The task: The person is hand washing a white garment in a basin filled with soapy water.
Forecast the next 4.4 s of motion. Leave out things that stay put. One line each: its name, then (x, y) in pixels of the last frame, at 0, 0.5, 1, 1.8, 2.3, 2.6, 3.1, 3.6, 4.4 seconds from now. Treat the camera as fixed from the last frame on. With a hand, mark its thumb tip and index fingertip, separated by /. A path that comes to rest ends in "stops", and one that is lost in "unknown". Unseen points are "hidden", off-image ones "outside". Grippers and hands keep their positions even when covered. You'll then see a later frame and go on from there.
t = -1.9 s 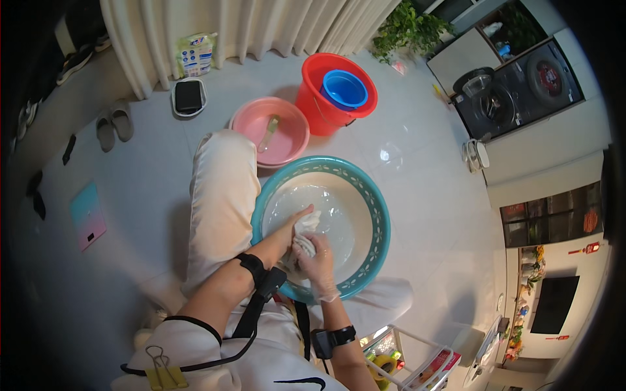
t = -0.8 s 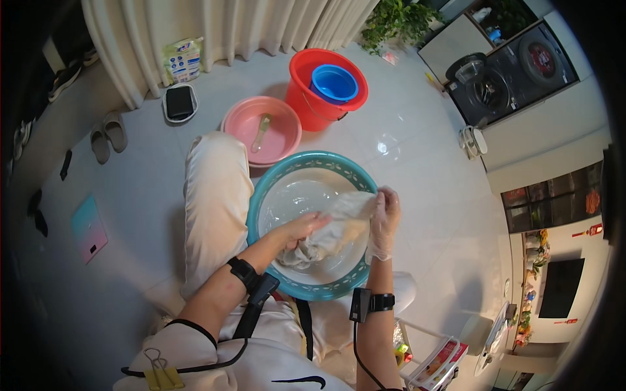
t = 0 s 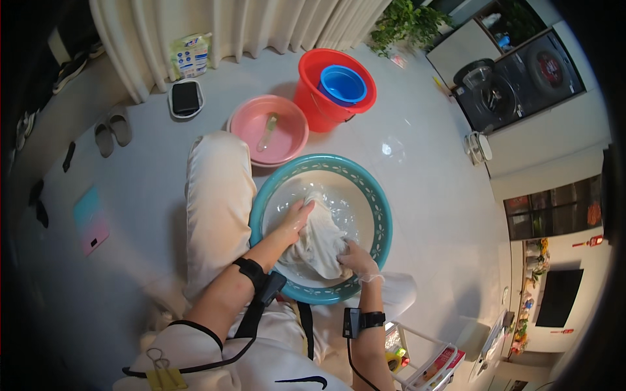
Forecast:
white garment: (317, 241) (310, 247) (298, 249) (308, 238) (308, 235) (303, 256) (305, 241) (304, 252) (296, 242)
left hand: (310, 201)/(311, 199) (296, 223)/(299, 203) (301, 204)/(303, 203) (294, 205)/(290, 202) (302, 205)/(312, 212) (305, 209)/(314, 216) (302, 206)/(298, 201) (303, 210)/(312, 220) (292, 201)/(294, 201)
right hand: (337, 255)/(343, 240) (318, 231)/(323, 221) (300, 227)/(299, 223) (323, 212)/(332, 206) (287, 230)/(290, 229) (305, 208)/(306, 211) (312, 220)/(318, 212) (290, 222)/(293, 224) (292, 227)/(296, 221)

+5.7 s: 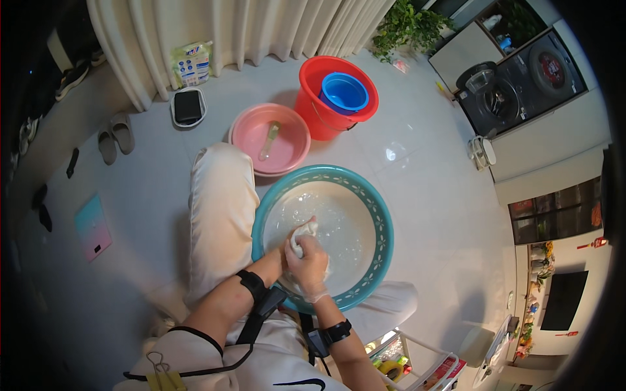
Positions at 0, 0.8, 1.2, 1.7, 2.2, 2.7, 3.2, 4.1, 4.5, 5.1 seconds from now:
white garment: (302, 246) (306, 254) (301, 259) (312, 244) (299, 248) (316, 250) (304, 255) (321, 248) (314, 253) (333, 266)
left hand: (313, 224)/(320, 229) (310, 210)/(305, 210) (313, 219)/(321, 226) (305, 212)/(292, 200) (306, 214)/(312, 231) (312, 208)/(311, 210) (301, 209)/(300, 207) (308, 230)/(299, 212) (309, 238)/(305, 231) (319, 242)/(317, 233)
right hand: (290, 241)/(298, 238) (308, 240)/(315, 229) (301, 232)/(308, 233) (327, 229)/(334, 223) (288, 239)/(297, 236) (338, 221)/(347, 220) (300, 232)/(306, 223) (352, 250)/(360, 243) (325, 251)/(330, 246) (381, 250)/(373, 248)

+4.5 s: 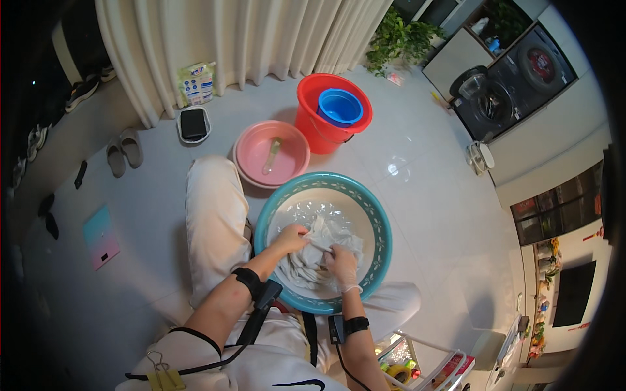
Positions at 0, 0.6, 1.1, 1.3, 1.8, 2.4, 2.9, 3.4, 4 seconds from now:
white garment: (316, 257) (333, 265) (318, 248) (314, 250) (313, 260) (321, 263) (317, 249) (319, 264) (308, 249)
left hand: (310, 242)/(307, 236) (319, 245)/(318, 237) (307, 211)/(300, 199) (311, 220)/(297, 206) (309, 222)/(299, 221) (321, 230)/(323, 236) (318, 223)/(306, 219) (320, 228)/(325, 236) (307, 225)/(293, 207)
right hand: (326, 254)/(331, 249) (376, 244)/(369, 243) (363, 236)/(372, 228) (332, 237)/(348, 219) (314, 247)/(321, 233) (337, 233)/(342, 232) (315, 250)/(329, 234) (325, 236)/(330, 237) (319, 243)/(330, 224)

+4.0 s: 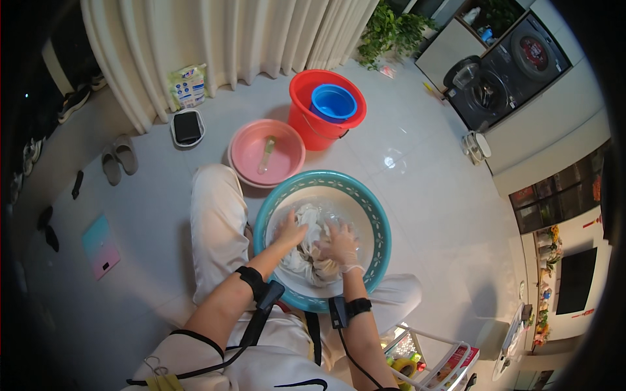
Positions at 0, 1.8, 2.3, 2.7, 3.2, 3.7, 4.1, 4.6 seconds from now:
white garment: (310, 248) (320, 247) (315, 261) (321, 259) (321, 246) (311, 249) (321, 257) (320, 256)
left hand: (308, 224)/(294, 206) (312, 245)/(301, 212) (312, 224)/(304, 228) (322, 228)/(324, 234) (304, 226)/(301, 202) (312, 223)/(296, 208) (310, 221)/(317, 228) (324, 219)/(325, 226)
right hand: (321, 242)/(331, 223) (334, 253)/(341, 228) (319, 250)/(326, 238) (334, 237)/(344, 231) (338, 246)/(348, 231) (317, 242)/(321, 221) (295, 256)/(297, 253) (341, 226)/(342, 231)

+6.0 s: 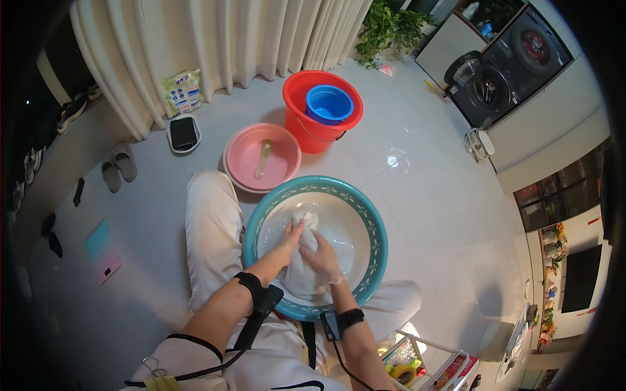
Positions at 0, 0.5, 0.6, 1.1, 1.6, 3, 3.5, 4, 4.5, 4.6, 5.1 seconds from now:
white garment: (304, 259) (305, 273) (313, 269) (309, 252) (306, 266) (306, 252) (293, 251) (302, 257) (303, 258) (304, 251) (297, 256)
left hand: (301, 219)/(297, 218) (310, 232)/(318, 239) (318, 235)/(322, 240) (307, 228)/(299, 218) (309, 240)/(312, 248) (301, 223)/(303, 221) (288, 228)/(277, 201) (283, 223)/(292, 228) (304, 215)/(312, 222) (301, 213)/(303, 212) (298, 223)/(288, 209)
right hand: (298, 248)/(309, 230) (313, 242)/(318, 240) (326, 239)/(330, 236) (311, 247)/(320, 235) (322, 243)/(324, 244) (332, 240)/(336, 240) (303, 248)/(318, 225) (275, 244)/(283, 233) (323, 227)/(328, 229) (334, 227)/(339, 229) (303, 243)/(318, 227)

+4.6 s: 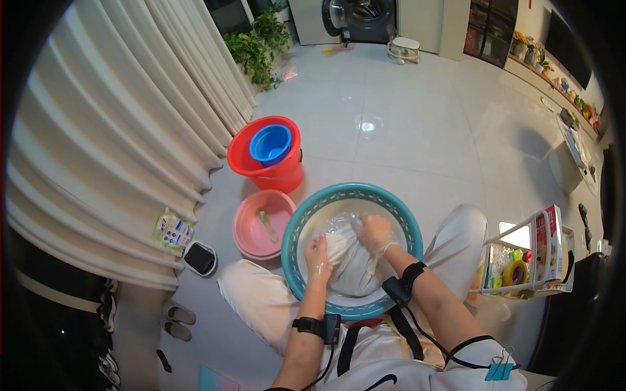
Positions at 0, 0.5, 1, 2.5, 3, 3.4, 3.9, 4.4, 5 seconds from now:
white garment: (350, 259) (352, 267) (357, 264) (356, 267) (352, 272) (357, 272) (354, 265) (361, 263) (370, 253)
left hand: (323, 236)/(326, 234) (331, 243)/(317, 240) (323, 256)/(329, 252) (326, 238)/(335, 238) (328, 238)/(318, 239) (330, 245)/(339, 244) (339, 235)/(335, 227) (343, 238)/(334, 223) (353, 252)/(346, 255)
right hand: (354, 224)/(361, 221) (347, 254)/(347, 233) (320, 270)/(324, 266) (342, 236)/(346, 232) (344, 256)/(344, 244) (325, 264)/(327, 260) (367, 257)/(364, 254) (370, 245)/(369, 246) (392, 215)/(390, 200)

